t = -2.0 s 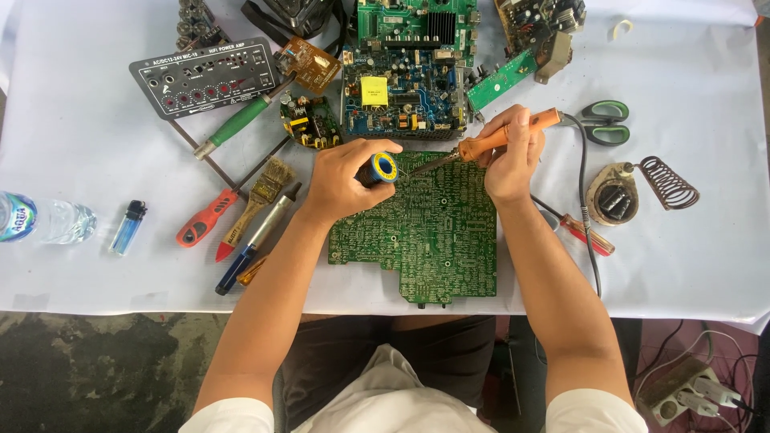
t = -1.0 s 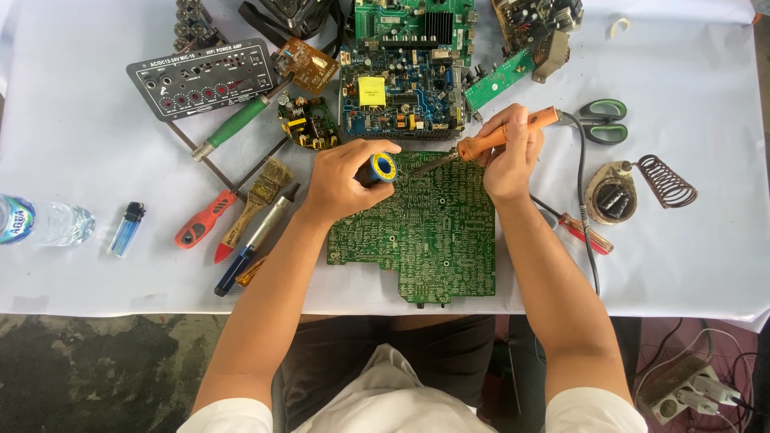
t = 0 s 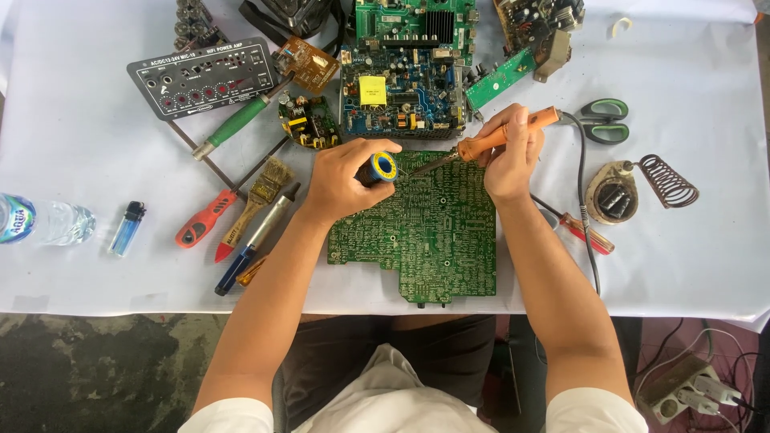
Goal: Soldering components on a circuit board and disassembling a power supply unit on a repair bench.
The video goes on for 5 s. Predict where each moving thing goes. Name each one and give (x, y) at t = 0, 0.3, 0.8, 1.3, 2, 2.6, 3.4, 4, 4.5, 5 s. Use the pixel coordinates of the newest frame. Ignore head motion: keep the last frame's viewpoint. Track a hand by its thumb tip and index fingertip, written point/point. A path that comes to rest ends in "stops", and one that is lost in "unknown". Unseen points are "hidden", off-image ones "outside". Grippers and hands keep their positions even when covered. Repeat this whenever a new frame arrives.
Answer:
orange-handled soldering iron: (486, 142) (485, 142) (486, 142) (487, 143) (487, 142) (486, 143) (484, 143) (512, 147) (557, 188) (545, 202)
blue and yellow solder spool: (380, 168) (380, 168) (381, 169) (382, 169) (382, 168) (380, 167) (381, 170) (353, 170) (260, 184) (310, 167)
left hand: (388, 178)/(400, 148) (389, 178)/(401, 149) (390, 179)/(402, 151) (391, 179)/(401, 150) (390, 178)/(402, 150) (389, 176)/(400, 149) (391, 179)/(402, 152) (374, 166)/(372, 142) (292, 179)/(266, 157) (335, 163)/(312, 146)
right hand: (525, 112)/(480, 133) (524, 112)/(480, 133) (526, 111)/(480, 132) (528, 112)/(482, 133) (526, 111)/(481, 133) (525, 109)/(479, 133) (520, 111)/(476, 132) (561, 121)/(511, 139) (618, 178)/(563, 179) (596, 196)/(546, 192)

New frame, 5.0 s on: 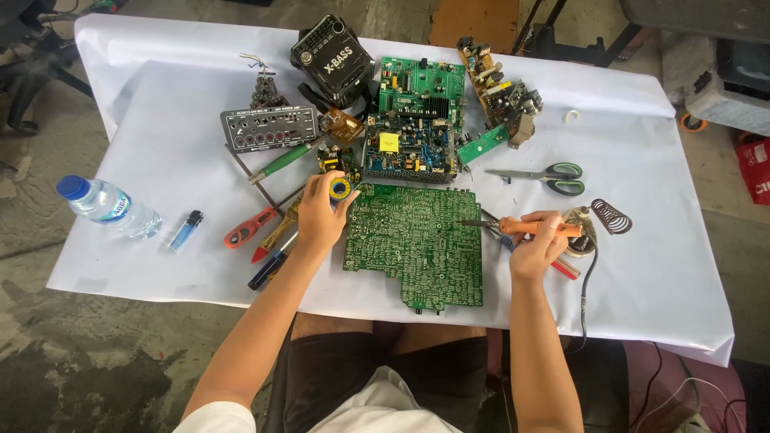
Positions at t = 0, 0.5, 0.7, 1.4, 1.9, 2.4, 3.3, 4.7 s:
orange-handled soldering iron: (520, 226) (521, 226) (524, 227) (650, 290) (641, 255) (621, 248) (623, 238) (623, 238)
left hand: (357, 190)/(342, 175) (354, 192)/(338, 179) (353, 193)/(333, 177) (356, 192)/(339, 182) (352, 197)/(348, 191) (365, 213)/(365, 204) (386, 249)/(352, 218) (376, 310)/(376, 218)
right hand: (556, 217)/(520, 219) (559, 219)/(524, 219) (562, 221)/(527, 221) (701, 327)/(667, 300) (667, 262)/(641, 256) (619, 239)/(626, 239) (455, 246)/(482, 241) (441, 279)/(412, 235)

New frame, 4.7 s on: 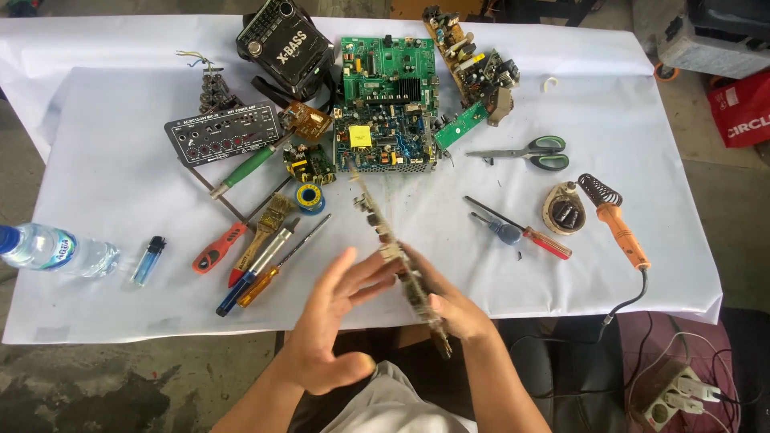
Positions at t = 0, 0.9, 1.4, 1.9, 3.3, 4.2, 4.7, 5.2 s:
large green and brown circuit board: (399, 261) (393, 223) (391, 223) (381, 211) (380, 212) (382, 214) (396, 208) (394, 195)
left hand: (363, 364)/(352, 250) (341, 230)/(332, 232) (360, 237)/(335, 228) (362, 239)/(328, 226) (373, 244)/(321, 229) (363, 231)/(307, 203) (378, 153)/(335, 124) (404, 144)/(351, 116)
right hand: (432, 299)/(396, 244) (498, 260)/(462, 257) (441, 227)/(452, 215) (440, 228)/(460, 206) (413, 216)/(436, 199) (420, 215)/(438, 205) (430, 182)/(451, 168) (415, 149)/(437, 147)

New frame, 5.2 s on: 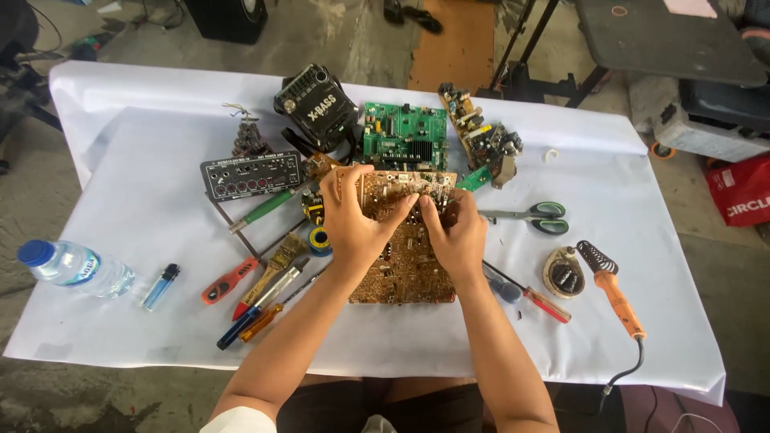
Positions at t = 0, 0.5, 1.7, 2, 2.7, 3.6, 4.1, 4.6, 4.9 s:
large green and brown circuit board: (403, 241) (403, 241) (394, 237) (399, 230) (398, 231) (394, 228) stops
left hand: (417, 196)/(371, 167) (417, 199)/(368, 172) (373, 191)/(335, 154) (379, 217)/(352, 176) (378, 219)/(349, 177) (377, 227)/(338, 174) (371, 221)/(338, 175) (366, 221)/(338, 176) (365, 223)/(337, 176)
right hand: (426, 201)/(445, 201) (440, 205)/(444, 201) (452, 206)/(449, 202) (439, 205)/(453, 193) (431, 209)/(453, 194) (382, 259)/(457, 171) (379, 261)/(449, 169) stops

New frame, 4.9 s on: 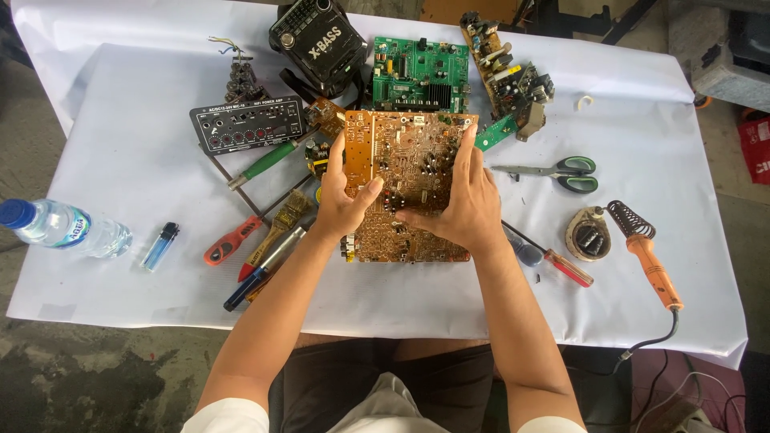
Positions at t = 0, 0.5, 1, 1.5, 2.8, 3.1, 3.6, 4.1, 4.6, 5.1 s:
large green and brown circuit board: (408, 188) (408, 187) (394, 157) (565, 120) (542, 135) stops
blue circuit board with yellow transformer: hidden hidden hidden (413, 140) (413, 140) (413, 140) (413, 140) (413, 140) (413, 140) (413, 157)
left hand: (379, 183)/(347, 129) (356, 159)/(351, 127) (323, 132)/(312, 103) (360, 148)/(342, 113) (402, 175)/(406, 162) (401, 175)/(405, 162) (401, 177)/(406, 165) (396, 173)/(397, 153) (398, 183)/(370, 134) (394, 183)/(371, 144)
right hand: (392, 223)/(472, 123) (407, 196)/(480, 119) (469, 154)/(470, 165) (616, 156)/(594, 167) (578, 169)/(593, 185) (549, 162)/(591, 185) (521, 160)/(585, 182) (510, 164)/(583, 168) (450, 179)/(482, 134) (477, 183)/(495, 139)

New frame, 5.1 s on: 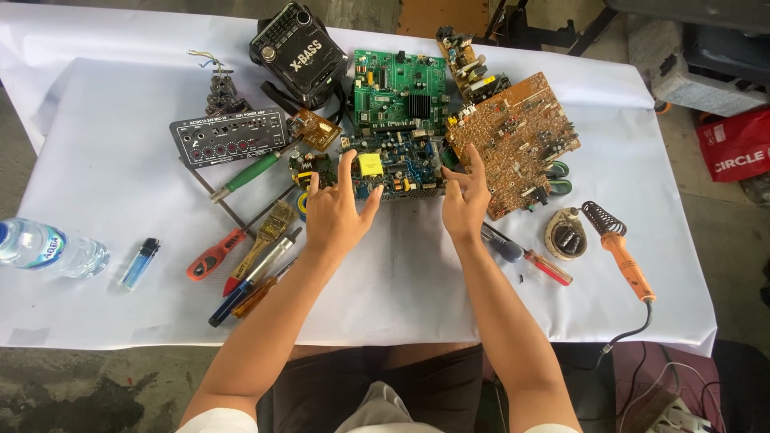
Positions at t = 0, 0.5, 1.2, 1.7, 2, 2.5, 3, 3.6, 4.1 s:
blue circuit board with yellow transformer: (393, 165) (402, 198) (401, 203) (402, 200) (402, 171) (398, 132) (396, 140) (398, 150) (403, 151)
perforated metal power supply unit: (407, 195) (413, 229) (411, 237) (411, 237) (411, 237) (408, 215) (411, 220) (412, 220) (418, 229)
left hand: (376, 191)/(352, 153) (394, 203)/(361, 173) (402, 256)/(394, 173) (398, 250)/(388, 171) (400, 226)/(384, 155) (395, 174)/(374, 121) (391, 181)/(380, 124) (385, 189)/(388, 122) (404, 270)/(414, 190)
right hand: (456, 188)/(471, 146) (471, 187)/(458, 164) (424, 187)/(431, 150) (446, 180)/(444, 146) (460, 175)/(459, 136) (427, 188)/(452, 153) (420, 198)/(442, 173) (420, 194)/(438, 168) (431, 187)/(430, 180)

